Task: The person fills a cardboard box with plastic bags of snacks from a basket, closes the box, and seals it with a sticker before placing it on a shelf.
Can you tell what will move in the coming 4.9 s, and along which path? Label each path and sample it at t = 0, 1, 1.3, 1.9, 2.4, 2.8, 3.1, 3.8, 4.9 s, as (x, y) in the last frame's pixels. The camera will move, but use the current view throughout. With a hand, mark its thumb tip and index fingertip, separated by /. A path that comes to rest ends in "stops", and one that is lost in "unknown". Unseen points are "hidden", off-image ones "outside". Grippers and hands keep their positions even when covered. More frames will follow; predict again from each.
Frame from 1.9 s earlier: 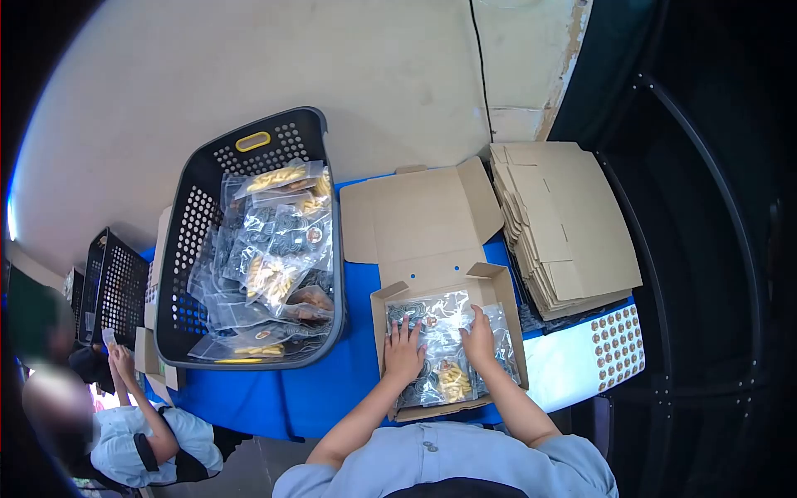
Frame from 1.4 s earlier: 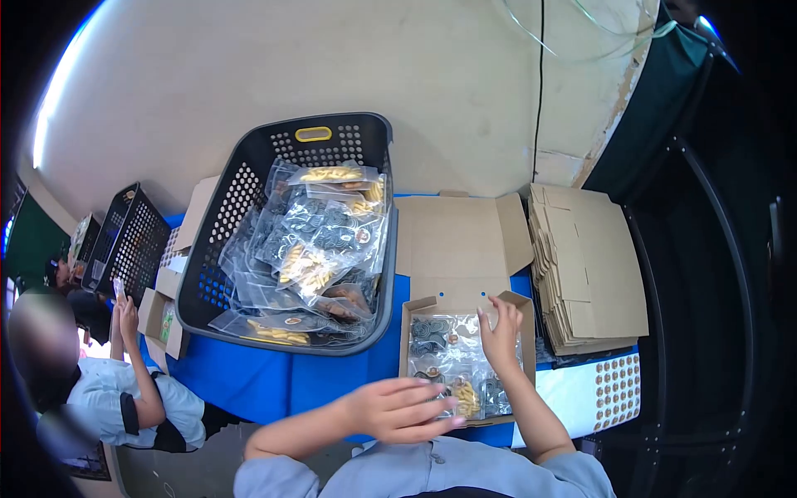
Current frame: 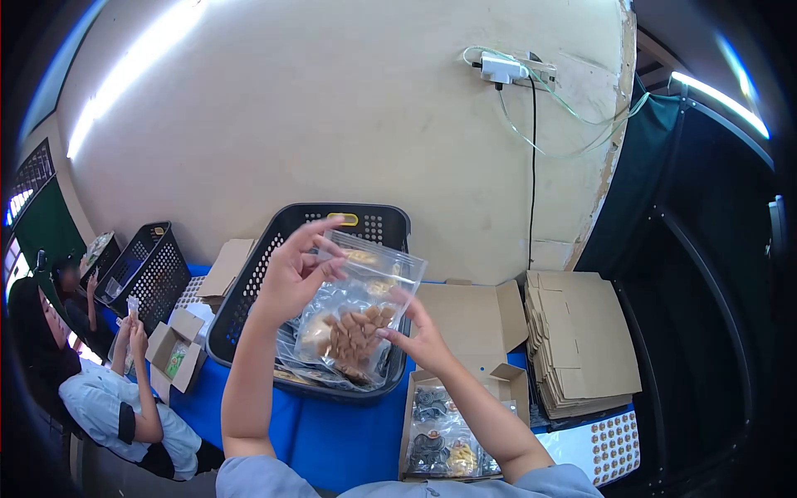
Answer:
clear bag of brown snacks: (359, 311) (309, 341) (305, 342) (304, 342) (308, 351) (304, 361) stops
clear bag of yellow stick snacks: hidden (377, 313) (371, 313) (360, 308) (363, 308) (415, 417) (410, 427) (441, 439) (450, 451)
left hand: (334, 254)/(329, 212) (268, 323)/(268, 320) (270, 323)/(268, 322) (261, 319)/(262, 323) (276, 330)/(274, 320) (416, 440)/(412, 410) (418, 449)/(413, 430) (439, 453)/(441, 443) (453, 462)/(451, 449)
right hand: (380, 331)/(392, 291) (366, 308)/(371, 289) (369, 310)/(356, 303) (347, 288)/(363, 248) (352, 283)/(374, 286) (417, 410)/(416, 403) (462, 423)/(470, 386) (448, 457)/(451, 437) (461, 455)/(460, 444)

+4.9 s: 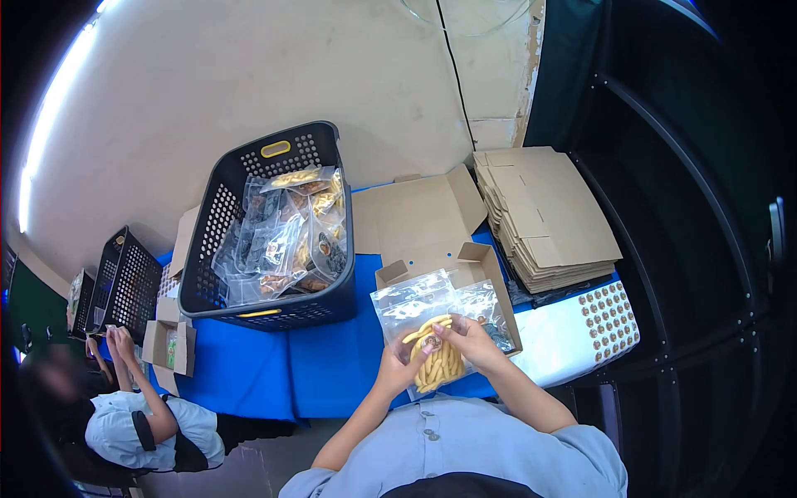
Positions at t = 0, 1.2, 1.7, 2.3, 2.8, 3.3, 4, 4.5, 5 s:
clear bag of yellow stick snacks: (425, 336) (430, 346) (440, 324) (434, 335) (446, 319) (430, 329) (418, 320) (436, 334) (430, 350)
left hand: (430, 347)/(425, 334) (422, 346)/(424, 334) (389, 331)/(386, 305) (422, 345)/(430, 326) (383, 328)/(391, 301) (415, 337)/(426, 333) (434, 346)/(421, 308) (424, 341)/(435, 328) (399, 342)/(432, 335)
right hand: (433, 336)/(431, 326) (439, 343)/(438, 342) (475, 312)/(460, 309) (436, 332)/(444, 310) (478, 292)/(456, 297) (428, 331)/(441, 300) (431, 341)/(421, 318) (435, 337)/(437, 325) (456, 321)/(437, 330)

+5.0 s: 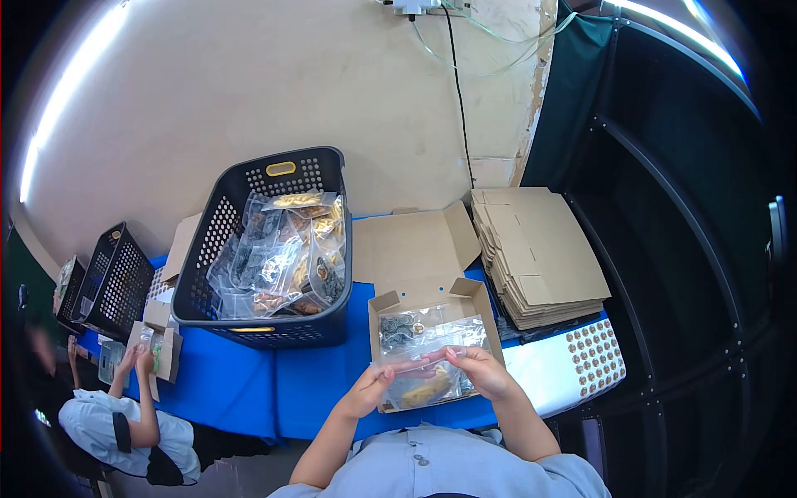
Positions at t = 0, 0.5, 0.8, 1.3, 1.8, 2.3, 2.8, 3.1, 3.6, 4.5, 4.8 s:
clear bag of yellow stick snacks: (421, 378) (418, 347) (424, 363) (431, 356) (425, 354) (428, 371) (451, 340) (447, 321) (442, 324) stops
left hand: (393, 368)/(424, 364) (427, 381)/(412, 334) (413, 366)/(425, 354) (429, 376)/(428, 358) (412, 361)/(416, 355) (417, 362)/(415, 357) (419, 367)/(422, 348) (412, 318)/(403, 311) (429, 332)/(424, 312) (401, 335)/(410, 313) (327, 293)/(323, 276)
right hand: (448, 352)/(429, 359) (422, 371)/(413, 343) (426, 358)/(433, 339) (471, 328)/(454, 325) (433, 361)/(439, 336) (443, 363)/(437, 361) (489, 316)/(474, 315) (483, 320)/(495, 309) (472, 330)/(478, 313) (457, 318)/(463, 300) (442, 311)/(449, 288)

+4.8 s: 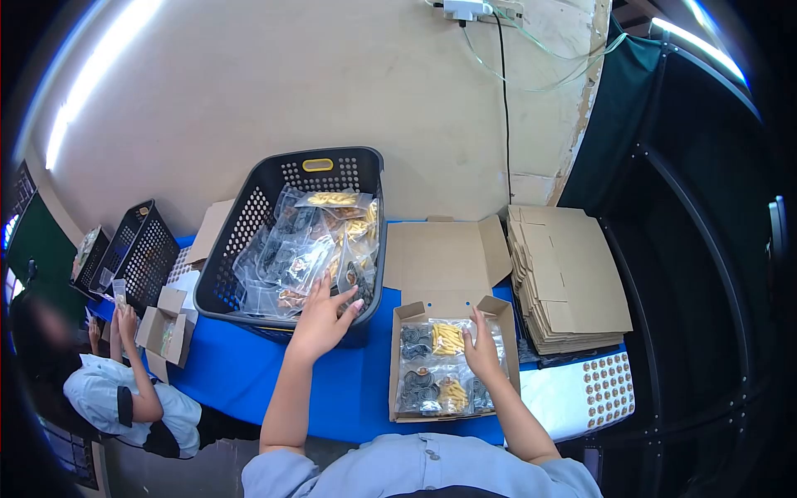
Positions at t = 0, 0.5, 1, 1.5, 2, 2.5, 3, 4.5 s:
clear bag of dark snacks: (354, 274) (351, 249) (450, 376) (418, 376) (380, 390) (386, 395) (404, 400) (406, 399)
left hand: (356, 305)/(353, 285) (339, 276)/(333, 259) (427, 384)/(430, 376) (411, 385)/(409, 373) (374, 408)/(373, 390) (389, 416)/(380, 389) (382, 402)/(375, 372) (403, 388)/(405, 381)
right hand: (467, 331)/(477, 308) (506, 334)/(516, 316) (456, 399)/(458, 375) (426, 389)/(428, 378) (377, 396)/(385, 395) (382, 400)/(396, 398) (409, 394)/(404, 392) (409, 381)/(409, 380)

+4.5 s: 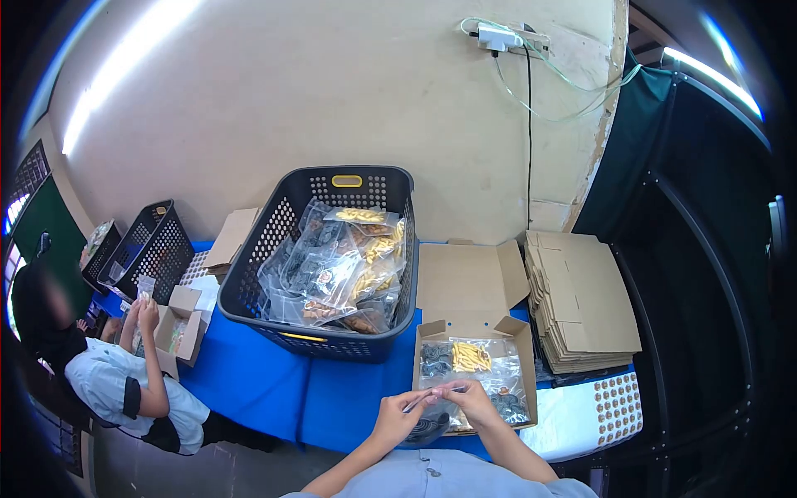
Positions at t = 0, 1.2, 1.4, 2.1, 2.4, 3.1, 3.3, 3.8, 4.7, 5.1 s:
clear bag of dark snacks: (430, 412) (484, 473) (478, 471) (489, 449) (495, 457) (498, 454) (505, 452) (496, 409) (540, 407) (524, 367)
left hand: (432, 399)/(433, 393) (440, 416)/(445, 403) (427, 419)/(428, 414) (437, 410)/(439, 400) (417, 409)/(433, 396) (426, 416)/(434, 402) (418, 419)/(433, 405) (421, 402)/(415, 394) (430, 390)/(427, 369) (454, 372)/(449, 347)
right hand: (438, 392)/(437, 391) (449, 406)/(461, 379) (460, 404)/(459, 405) (434, 406)/(448, 371) (454, 392)/(453, 390) (433, 411)/(461, 364) (446, 404)/(457, 384) (448, 403)/(465, 366) (521, 360)/(523, 363) (512, 353)/(531, 335)

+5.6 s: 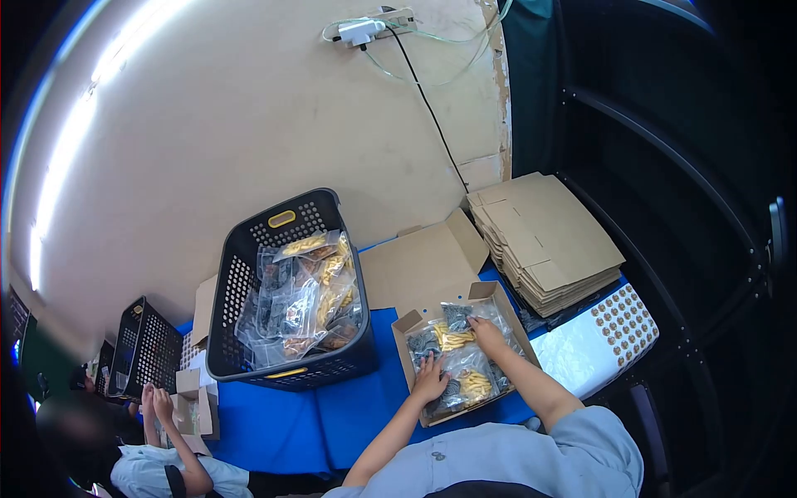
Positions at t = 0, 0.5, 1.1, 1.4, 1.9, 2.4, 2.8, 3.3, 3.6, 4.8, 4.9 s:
clear bag of dark snacks: (470, 320) (448, 326) (437, 331) (439, 322) (446, 336) stops
clear bag of yellow stick snacks: hidden (326, 302) (326, 302) (331, 298) (282, 245) (344, 352) (387, 370) (390, 376) (392, 383) (417, 377) (415, 397)
left hand: (451, 374)/(444, 354) (447, 356)/(450, 344) (339, 318)/(339, 314) (342, 311)/(338, 306) (275, 252)/(278, 247) (342, 358)/(342, 366) (360, 387)/(369, 355) (414, 385)/(405, 368) (412, 385)/(398, 369) (418, 393)/(404, 364) (450, 407)/(423, 364)
right hand: (474, 331)/(469, 320) (474, 357)/(466, 339) (474, 331)/(468, 318) (481, 334)/(475, 320) (482, 335)/(478, 321) (440, 371)/(424, 353) (451, 354)/(440, 345) (429, 377)/(428, 359) (429, 382)/(428, 365) (463, 358)/(444, 352) (447, 388)/(429, 368)

